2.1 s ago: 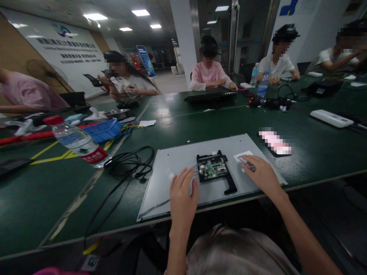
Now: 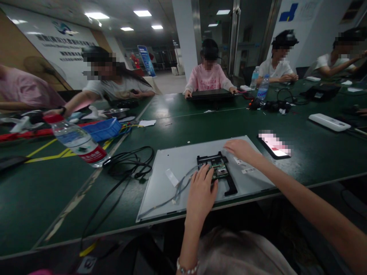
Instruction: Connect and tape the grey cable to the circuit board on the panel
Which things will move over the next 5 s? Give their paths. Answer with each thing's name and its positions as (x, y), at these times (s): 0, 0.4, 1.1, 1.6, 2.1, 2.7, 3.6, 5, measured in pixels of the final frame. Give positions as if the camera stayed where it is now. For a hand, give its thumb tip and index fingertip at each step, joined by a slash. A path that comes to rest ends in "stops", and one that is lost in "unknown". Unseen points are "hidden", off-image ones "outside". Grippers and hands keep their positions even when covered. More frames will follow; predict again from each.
small white tape piece: (225, 148) (214, 154) stops
small white tape piece: (244, 172) (244, 172) (244, 172) (244, 172) (244, 172) (244, 172) (228, 166) (230, 169)
right hand: (227, 149)/(225, 151) (217, 155)/(215, 157) (225, 158)/(220, 155) (215, 154)/(214, 157) (230, 154)/(224, 150) (246, 167)/(240, 164) (231, 169)/(228, 170) (236, 174)/(229, 169)

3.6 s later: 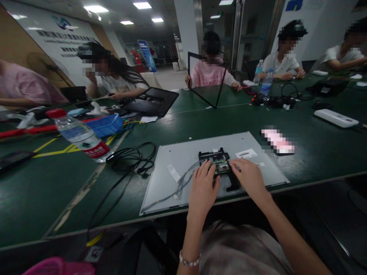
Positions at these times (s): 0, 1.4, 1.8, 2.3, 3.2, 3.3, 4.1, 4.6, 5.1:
long white tape strip: (174, 173) (174, 173) (174, 173) (178, 175) (184, 180) (184, 180) (179, 173) (175, 174) (175, 174)
small white tape piece: (230, 162) (231, 165) (232, 166) (232, 166) (232, 166) (232, 166) (242, 160) (246, 168) (246, 168)
left hand: (217, 178)/(218, 166) (217, 177)/(217, 166) (199, 179)/(198, 166) (181, 185)/(184, 180) (187, 186)/(184, 177) (187, 186)/(184, 176) (179, 185)/(186, 178) (188, 180)/(187, 170) (214, 172)/(211, 160)
right hand: (233, 164)/(229, 166) (237, 170)/(231, 165) (241, 170)/(234, 164) (241, 172)/(233, 165) (241, 172)/(234, 165) (241, 172)/(234, 165) (246, 164)/(239, 161) (254, 164)/(246, 157) (242, 156)/(235, 151)

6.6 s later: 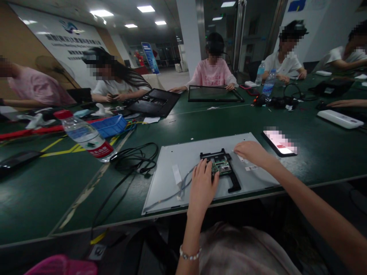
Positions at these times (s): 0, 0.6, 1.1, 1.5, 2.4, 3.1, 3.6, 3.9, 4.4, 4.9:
small white tape piece: (235, 151) (218, 152) stops
small white tape piece: (248, 169) (248, 169) (248, 169) (248, 169) (248, 169) (241, 160) (233, 166) (234, 165) (232, 164) (242, 161)
right hand: (237, 152)/(236, 154) (219, 151)/(220, 154) (230, 152)/(225, 147) (249, 164)/(244, 159) (251, 161)/(247, 161) (244, 163)/(241, 162) (236, 170)/(231, 169) (240, 168)/(234, 166) (237, 170)/(231, 167) (246, 162)/(239, 159)

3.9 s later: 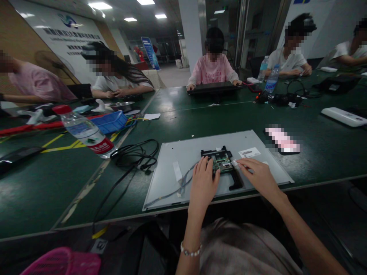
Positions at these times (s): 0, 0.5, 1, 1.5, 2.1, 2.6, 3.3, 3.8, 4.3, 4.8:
small white tape piece: (218, 149) (218, 149) (218, 149) (219, 148) (234, 146) (234, 145) (234, 145) (234, 145) (233, 144) (227, 142)
small white tape piece: (235, 163) (232, 162) (243, 158) (245, 162) (248, 165) stops
right hand: (241, 166)/(235, 164) (238, 168)/(232, 164) (248, 160)/(241, 156) (220, 148)/(218, 150) (239, 149)/(234, 148) (256, 159)/(249, 155) (255, 155)/(249, 152) (246, 152)/(240, 148) (236, 147)/(232, 147) (228, 141)/(225, 144)

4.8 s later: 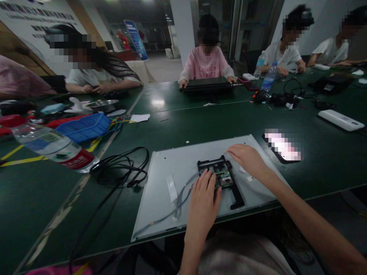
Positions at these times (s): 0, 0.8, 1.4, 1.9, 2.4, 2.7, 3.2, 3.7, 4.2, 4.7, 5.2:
long white tape strip: (171, 187) (171, 187) (171, 187) (171, 187) (171, 187) (171, 187) (172, 185) (183, 191) (183, 195) (184, 194) (186, 196)
small white tape piece: (228, 153) (219, 160) stops
small white tape piece: (250, 178) (250, 178) (250, 178) (237, 175) (239, 180) stops
left hand: (218, 189)/(218, 176) (221, 190)/(219, 176) (221, 191)/(220, 178) (222, 191)/(221, 177) (222, 191)/(220, 176) (207, 194)/(207, 179) (175, 203)/(179, 196) (194, 209)/(194, 200) (181, 202)/(175, 183) (184, 201)/(180, 184) (188, 201)/(185, 187)
right hand: (230, 153)/(226, 155) (241, 163)/(233, 158) (249, 173)/(243, 171) (241, 181)/(236, 181) (247, 184)/(239, 180) (250, 186)/(243, 181) (247, 189)/(240, 185) (248, 189)/(240, 185) (198, 221)/(185, 209) (195, 232)/(188, 214) (200, 237)/(191, 218)

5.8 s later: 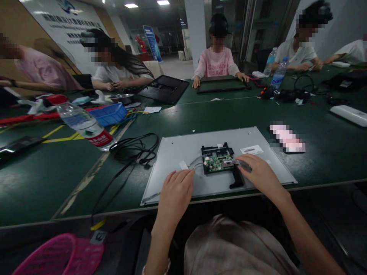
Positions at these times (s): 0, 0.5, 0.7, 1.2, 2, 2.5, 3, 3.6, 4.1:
long white tape strip: (184, 167) (173, 165) (174, 165) (174, 166) (174, 166) (174, 166) (174, 166) (174, 166) hidden
small white tape piece: (220, 145) (220, 145) (220, 145) (221, 144) (232, 141) stops
small white tape piece: (236, 162) (246, 155) (248, 156) (249, 158) (251, 164) hidden hidden hidden hidden
left hand: (191, 182)/(196, 174) (172, 180)/(178, 173) (175, 180)/(176, 173) (219, 168)/(219, 155) (220, 172)/(215, 154) (221, 169)/(210, 151) (221, 170)/(212, 152) (210, 165)/(199, 146) (198, 174)/(190, 152)
right hand: (241, 166)/(235, 161) (252, 159)/(245, 155) (255, 161)/(246, 154) (223, 147)/(218, 144) (236, 141)/(232, 140) (246, 160)/(243, 149) stops

